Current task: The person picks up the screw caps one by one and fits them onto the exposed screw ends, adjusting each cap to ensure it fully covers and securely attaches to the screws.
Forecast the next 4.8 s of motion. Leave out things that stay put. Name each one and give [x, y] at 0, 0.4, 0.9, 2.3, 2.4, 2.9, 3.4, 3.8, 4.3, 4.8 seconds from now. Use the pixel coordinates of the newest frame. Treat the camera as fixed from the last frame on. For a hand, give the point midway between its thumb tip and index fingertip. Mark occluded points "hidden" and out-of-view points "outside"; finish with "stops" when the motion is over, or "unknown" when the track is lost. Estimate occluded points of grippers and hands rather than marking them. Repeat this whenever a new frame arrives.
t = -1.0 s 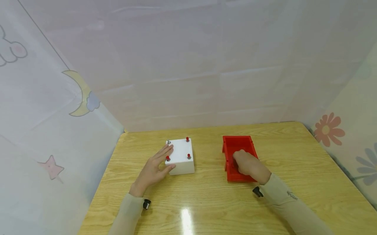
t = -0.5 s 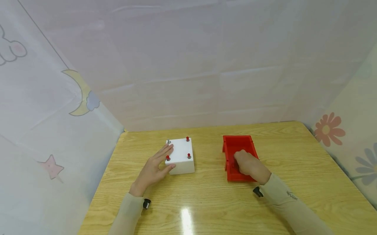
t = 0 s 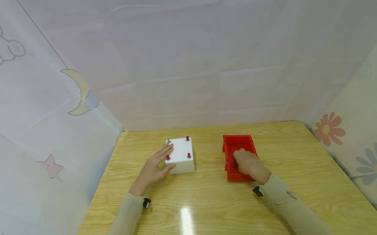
right hand: [242, 166] [242, 165] [242, 166] [242, 162] [241, 162] [239, 156] [239, 153] [238, 150] [235, 147] [232, 145]

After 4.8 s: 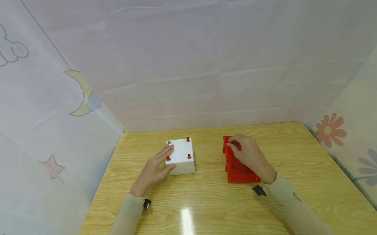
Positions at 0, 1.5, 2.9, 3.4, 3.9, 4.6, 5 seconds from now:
small red screw cap: [228, 144] [218, 136] [209, 132] [205, 130] [202, 129] [198, 127] [196, 128]
right hand: [232, 145] [222, 139] [212, 134] [208, 133] [205, 132] [201, 130] [199, 130]

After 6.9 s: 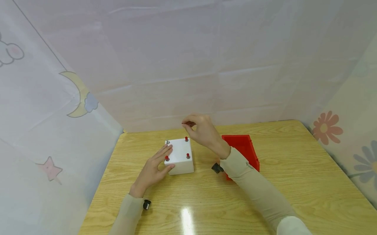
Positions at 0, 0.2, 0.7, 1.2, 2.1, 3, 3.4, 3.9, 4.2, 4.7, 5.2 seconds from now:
small red screw cap: [183, 123] [182, 123] [179, 123] [176, 122] [172, 122] [170, 124] [169, 126] [168, 128] [167, 129] stops
right hand: [186, 126] [185, 125] [182, 124] [179, 124] [175, 124] [173, 126] [171, 127] [170, 129] [170, 130] stops

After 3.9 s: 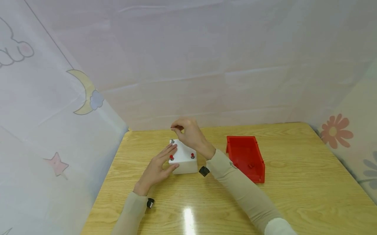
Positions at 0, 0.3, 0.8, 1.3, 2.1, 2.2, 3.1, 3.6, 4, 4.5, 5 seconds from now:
small red screw cap: [172, 128] [171, 129] [171, 131] [172, 132] [172, 134] [172, 134] [173, 135] stops
right hand: [175, 129] [174, 130] [174, 132] [174, 133] [174, 135] [174, 135] stops

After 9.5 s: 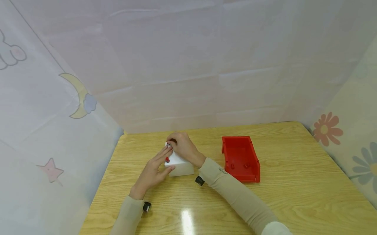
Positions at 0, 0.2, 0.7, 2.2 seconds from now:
right hand: [170, 143] [170, 142] [170, 142] [198, 137]

